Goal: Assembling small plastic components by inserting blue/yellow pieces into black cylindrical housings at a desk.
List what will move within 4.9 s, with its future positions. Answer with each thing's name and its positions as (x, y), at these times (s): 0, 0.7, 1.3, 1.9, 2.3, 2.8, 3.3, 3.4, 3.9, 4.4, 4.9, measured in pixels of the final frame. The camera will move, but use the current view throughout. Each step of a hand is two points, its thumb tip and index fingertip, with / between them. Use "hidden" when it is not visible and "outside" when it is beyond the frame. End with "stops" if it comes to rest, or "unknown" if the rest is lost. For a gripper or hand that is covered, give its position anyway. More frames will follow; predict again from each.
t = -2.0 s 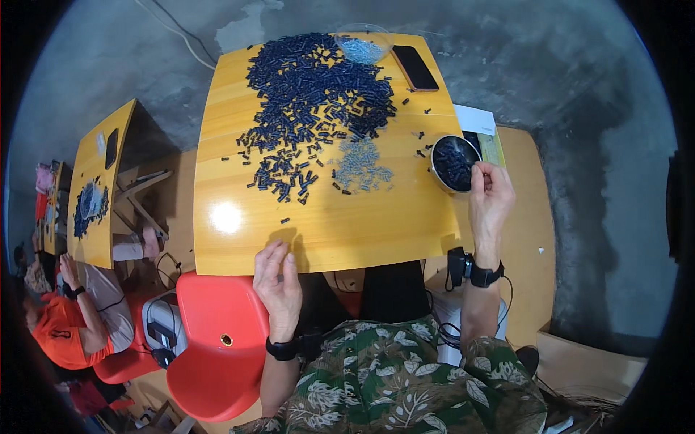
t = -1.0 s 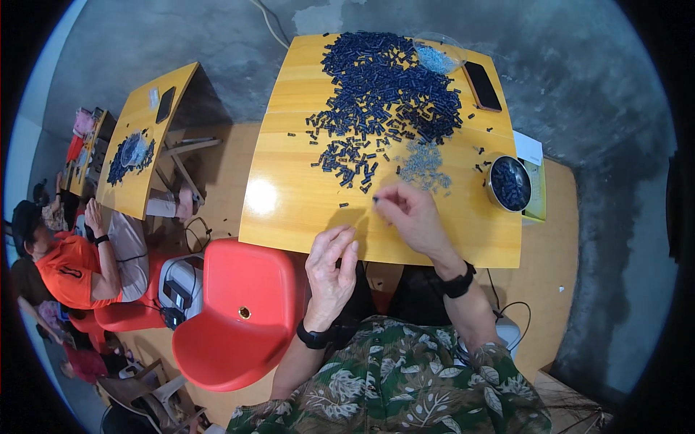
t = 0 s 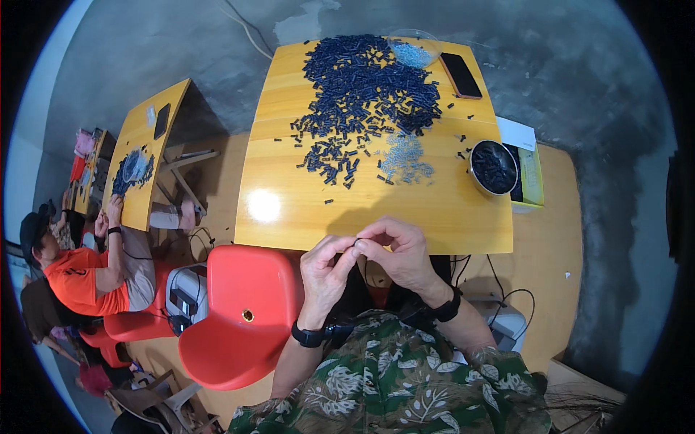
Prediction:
black cylindrical housing: (357, 240) (355, 237) (355, 234) (352, 235) (355, 242) (364, 258) (332, 245) (332, 245) (353, 242) (361, 243) (362, 243)
black cylindrical mating piece: (328, 201) (328, 201) (328, 201) (328, 201) (328, 201) (328, 201) (344, 213) (347, 215) (367, 230) (377, 238) (370, 242)
small light blue insert: hidden hidden hidden (364, 233) (359, 242) (346, 242) (334, 243) (334, 243) (355, 241) (363, 242) hidden
left hand: (357, 247)/(357, 241) (355, 243)/(353, 235) (353, 240)/(351, 231) (349, 240)/(347, 233) (349, 247)/(348, 241) (359, 262)/(357, 255) (332, 249)/(329, 244) (332, 249)/(330, 244) (351, 248)/(350, 242) (359, 249)/(358, 242) (359, 249)/(357, 243)
right hand: (361, 245)/(360, 238) (391, 205)/(393, 202) (403, 186)/(398, 182) (367, 232)/(374, 230) (364, 246)/(371, 244) (371, 254)/(370, 253) (337, 214)/(329, 202) (338, 215)/(330, 204) (373, 230)/(366, 222) (381, 241)/(377, 231) (377, 245)/(374, 235)

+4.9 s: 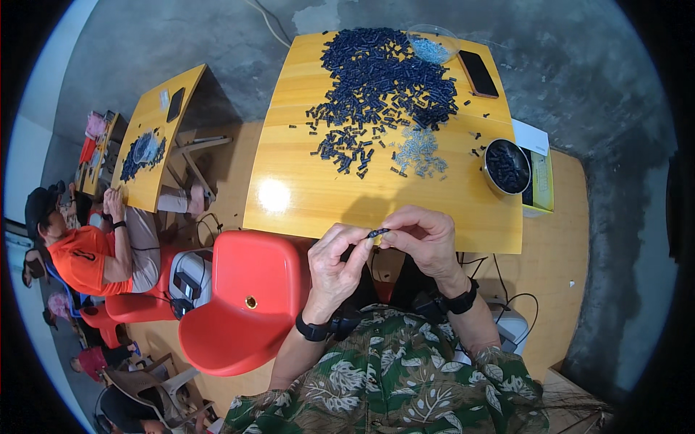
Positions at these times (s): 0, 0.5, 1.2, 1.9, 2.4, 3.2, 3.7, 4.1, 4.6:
black cylindrical housing: (372, 233) (371, 234) (372, 236) (370, 231) (373, 235) (357, 225) stops
black cylindrical mating piece: (382, 231) (381, 233) (380, 235) (376, 230) (377, 236) (360, 222) stops
left hand: (370, 239)/(368, 233) (365, 240)/(365, 233) (368, 242)/(367, 235) (366, 237)/(366, 231) (367, 239)/(368, 228) (351, 230)/(351, 223) stops
right hand: (388, 236)/(386, 226) (387, 237)/(383, 229) (387, 235)/(382, 229) (389, 217)/(373, 228) (384, 223)/(365, 236) (368, 216)/(364, 222) (369, 217)/(362, 223) (368, 215)/(361, 222) (362, 215)/(363, 223)

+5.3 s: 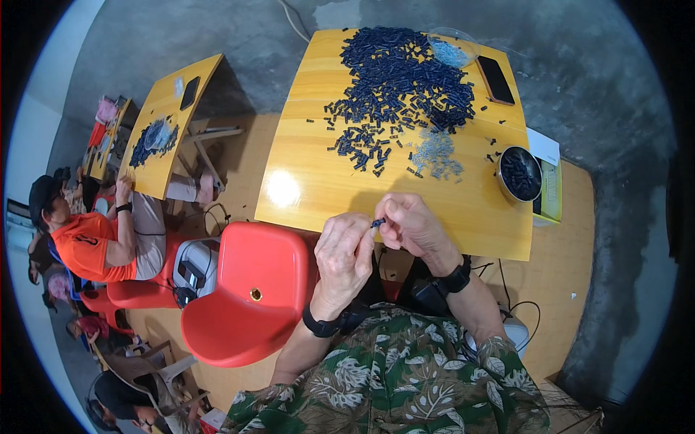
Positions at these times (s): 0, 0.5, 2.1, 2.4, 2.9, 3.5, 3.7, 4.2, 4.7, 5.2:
black cylindrical housing: hidden hidden hidden hidden hidden hidden (381, 204) (382, 226) stops
left hand: (371, 228)/(369, 223) (381, 237)/(382, 228) (360, 226)/(355, 210) (360, 221)/(354, 208) (363, 223)/(359, 210) (365, 219)/(362, 207) (370, 220)/(369, 204) (377, 232)/(378, 222) stops
right hand: (389, 199)/(378, 220) (391, 220)/(377, 232) (526, 173)/(533, 168) (497, 172)/(500, 168) (386, 169)/(384, 167) (390, 165)/(395, 163) (386, 200)/(386, 204) (393, 222)/(385, 222) (394, 225)/(389, 220) (400, 219)/(386, 221)

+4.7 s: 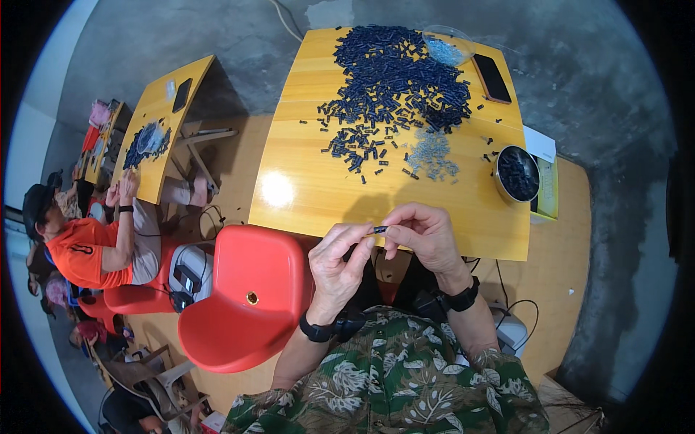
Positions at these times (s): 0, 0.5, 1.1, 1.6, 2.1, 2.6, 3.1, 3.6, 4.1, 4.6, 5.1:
right hand: (390, 229)/(385, 224) (396, 224)/(382, 225) (389, 225)/(381, 223) (380, 227)/(377, 227) (442, 205)/(441, 202) (454, 186)/(456, 184) (462, 190)/(463, 187) (447, 182)/(446, 180) (455, 194)/(456, 190) (466, 202)/(466, 196) (462, 194)/(461, 186)

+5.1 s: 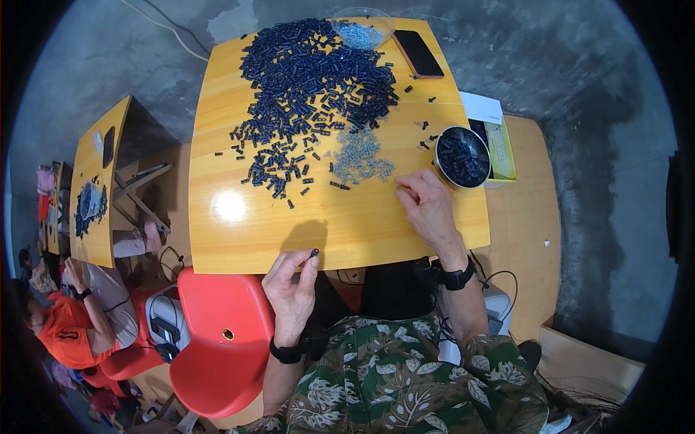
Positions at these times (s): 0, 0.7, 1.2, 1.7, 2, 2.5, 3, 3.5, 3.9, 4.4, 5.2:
black cylindrical housing: (314, 253) (315, 253) (314, 257) (314, 256) (316, 256) (315, 258) (306, 266) (308, 264) (310, 268) (309, 266) (289, 255)
small light blue insert: hidden hidden hidden hidden (363, 181) (359, 211) (317, 258) (312, 263) hidden hidden (291, 254)
left hand: (314, 258)/(310, 254) (315, 259)/(311, 255) (314, 263)/(309, 258) (314, 263)/(310, 257) (316, 263)/(311, 255) (315, 262)/(311, 259) (305, 273)/(301, 268) (303, 270)/(299, 265) (310, 273)/(307, 268) (308, 272)/(305, 263) (288, 260)/(285, 254)
right hand: (403, 192)/(400, 183) (387, 181)/(389, 180) (391, 177)/(392, 176) (358, 201)/(352, 198) (370, 186)/(366, 181) (367, 208)/(360, 202) (325, 257)/(320, 251) (316, 263)/(315, 259) (316, 258)/(317, 260) (315, 258)/(313, 266) (295, 207)/(301, 206)

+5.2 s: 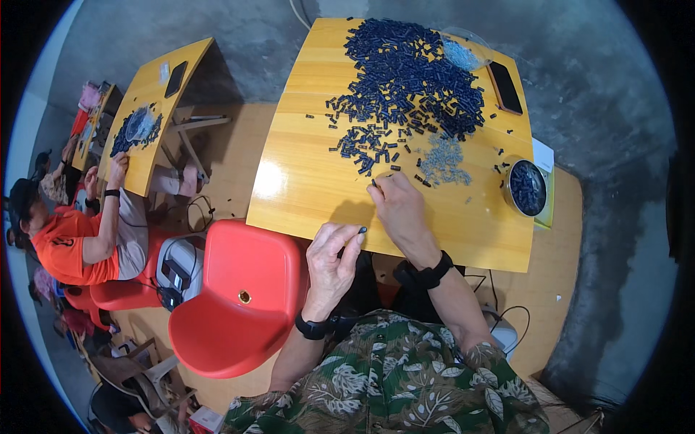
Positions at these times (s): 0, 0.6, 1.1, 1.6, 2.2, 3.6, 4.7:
black cylindrical housing: (362, 230) (385, 246) (390, 251) (385, 240) (385, 242) (384, 233) (390, 232)
small light blue insert: (364, 229) (388, 245) (393, 250) (387, 240) hidden hidden hidden
black cylindrical mating piece: (374, 183) (397, 228) (401, 229) (406, 240) (397, 243) (390, 233) (396, 233)
left hand: (359, 235)/(358, 228) (383, 251)/(384, 240) (388, 256)/(390, 244) (381, 246)/(383, 239) (380, 246)/(381, 240) (378, 242)/(378, 237) (386, 242)/(385, 235)
right hand: (373, 188)/(378, 189) (404, 228)/(398, 223) (409, 227)/(401, 222) (411, 237)/(405, 233) (404, 241)/(400, 238) (396, 221)/(388, 226) (399, 217)/(394, 232)

